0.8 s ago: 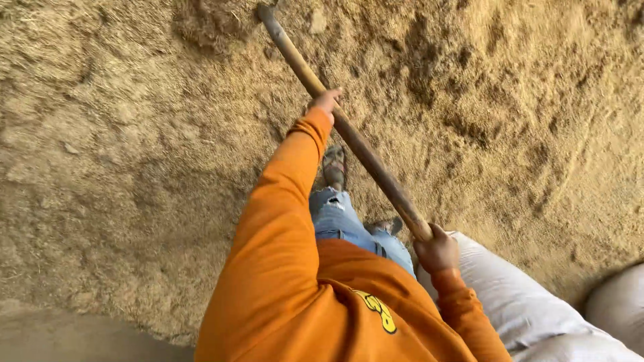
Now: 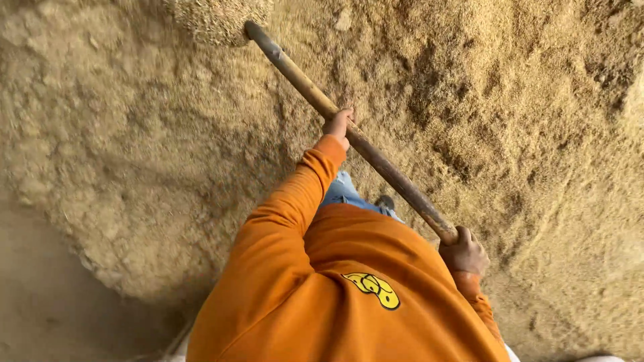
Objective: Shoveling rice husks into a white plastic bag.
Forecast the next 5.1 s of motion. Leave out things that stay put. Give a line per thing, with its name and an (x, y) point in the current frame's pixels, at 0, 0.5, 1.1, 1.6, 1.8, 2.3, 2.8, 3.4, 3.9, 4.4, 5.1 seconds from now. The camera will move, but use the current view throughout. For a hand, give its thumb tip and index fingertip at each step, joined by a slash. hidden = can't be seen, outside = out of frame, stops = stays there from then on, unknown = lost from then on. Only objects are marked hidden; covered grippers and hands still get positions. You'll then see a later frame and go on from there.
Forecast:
metal shovel with wooden handle: (318, 100) (250, 173) (240, 291) (259, 296) (239, 289) (195, 283) (166, 255) (291, 141) (354, 141) (339, 108) (305, 96)
left hand: (350, 109)/(346, 117) (293, 163)/(301, 164) (261, 241)/(268, 235) (257, 272)/(266, 271) (252, 253)/(260, 251) (200, 260)/(218, 246) (196, 217)/(209, 212) (310, 136)/(318, 145) (385, 155)/(381, 159) (373, 120)/(369, 126) (324, 90)/(324, 95)
right hand: (451, 232)/(456, 229) (460, 197)/(464, 193) (386, 115)/(388, 107) (392, 137)/(382, 133) (411, 147)/(400, 144) (340, 157)/(338, 155) (354, 128)/(356, 120) (430, 244)/(433, 233) (461, 283)/(464, 275) (467, 249)/(472, 238) (444, 224)/(449, 211)

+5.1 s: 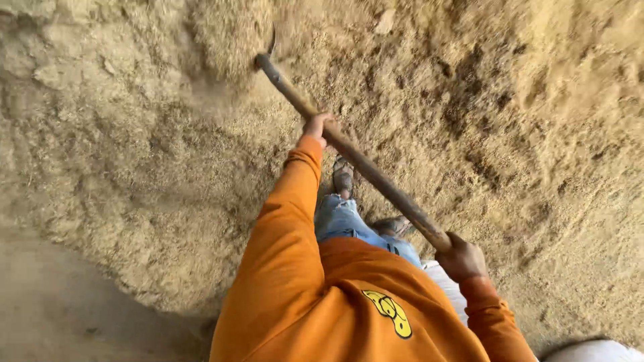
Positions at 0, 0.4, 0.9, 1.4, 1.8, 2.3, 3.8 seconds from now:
metal shovel with wooden handle: (310, 112) (298, 112) (287, 168) (259, 210) (260, 269) (280, 310) (247, 261)
left hand: (330, 106)/(329, 110) (318, 105)/(317, 112) (276, 151)/(278, 155) (241, 204)/(247, 204) (240, 267)/(250, 261) (272, 301)/(278, 297) (280, 231)/(282, 231)
right hand: (437, 244)/(444, 231) (424, 223)/(429, 225) (432, 174)/(439, 177) (418, 156)/(421, 159) (395, 153)/(395, 151) (378, 164)/(377, 161) (450, 173)/(446, 159)

